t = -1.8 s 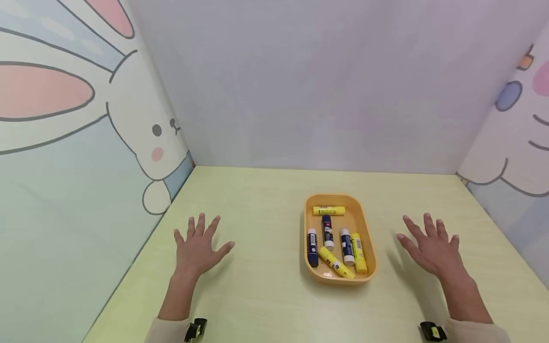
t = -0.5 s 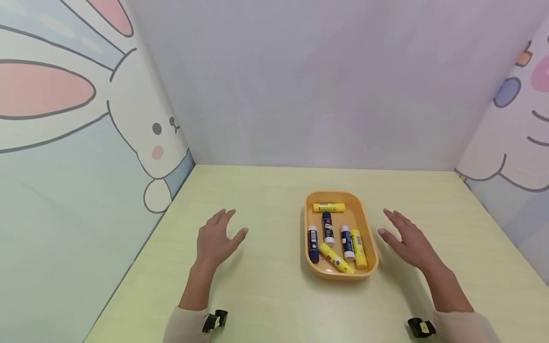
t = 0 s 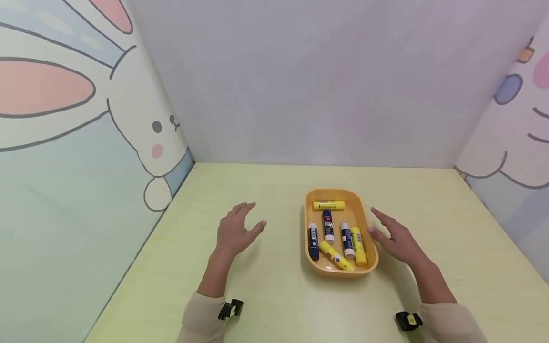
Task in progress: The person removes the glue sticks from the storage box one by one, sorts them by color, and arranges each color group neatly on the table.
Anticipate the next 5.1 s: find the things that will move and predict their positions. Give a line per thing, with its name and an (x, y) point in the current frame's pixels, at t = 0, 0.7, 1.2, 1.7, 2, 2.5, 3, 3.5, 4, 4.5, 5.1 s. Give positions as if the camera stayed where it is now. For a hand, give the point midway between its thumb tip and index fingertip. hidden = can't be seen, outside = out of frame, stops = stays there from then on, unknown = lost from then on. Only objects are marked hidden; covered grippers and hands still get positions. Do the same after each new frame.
left hand: (258, 216) (284, 211) (301, 209) (316, 207) (322, 205) (328, 201) (334, 202) (340, 203) (341, 205) stops

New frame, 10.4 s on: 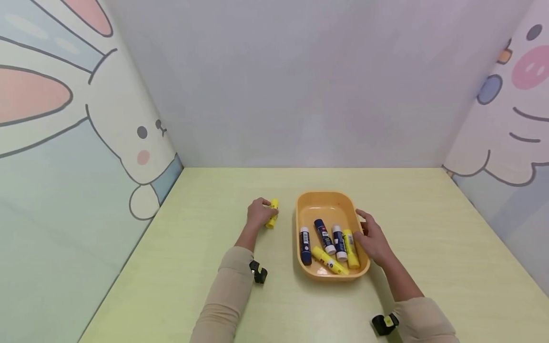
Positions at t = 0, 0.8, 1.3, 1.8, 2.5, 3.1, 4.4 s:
left hand: (273, 209) (271, 210) (271, 211) (270, 211) (274, 208) (290, 205) (318, 208)

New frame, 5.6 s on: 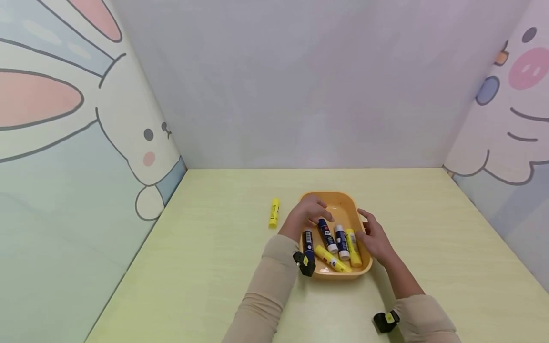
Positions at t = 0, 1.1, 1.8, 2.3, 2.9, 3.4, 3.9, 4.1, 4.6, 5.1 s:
navy glue stick with white end: (328, 235) (332, 235) (330, 232) (331, 230) (334, 224) (333, 224) (330, 225) (327, 227) (322, 228) (311, 230)
left hand: (333, 215) (334, 223) (336, 223) (335, 224) (339, 217) (339, 217) (336, 217) (333, 218) (328, 220) (316, 220)

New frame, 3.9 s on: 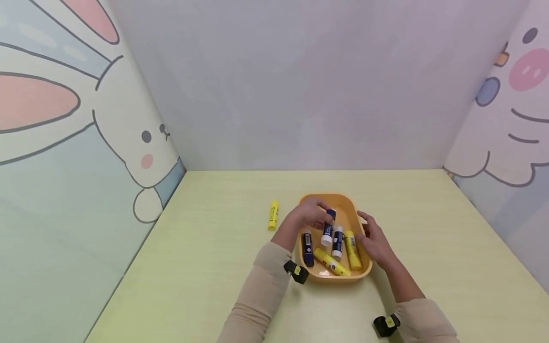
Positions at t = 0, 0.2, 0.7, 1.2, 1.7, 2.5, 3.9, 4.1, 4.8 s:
navy glue stick with white end: (329, 228) (326, 229) (320, 231) (310, 233) (297, 236) (284, 244) (270, 252) stops
left hand: (335, 219) (332, 221) (326, 222) (315, 222) (301, 225) (288, 233) (271, 243) stops

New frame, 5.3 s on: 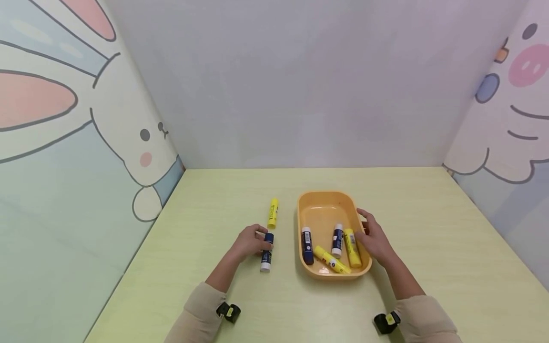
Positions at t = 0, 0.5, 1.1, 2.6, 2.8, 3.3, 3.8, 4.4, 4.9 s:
left hand: (270, 243) (269, 244) (268, 242) (271, 230) (275, 226) (287, 219) (302, 212) (319, 211) (334, 212)

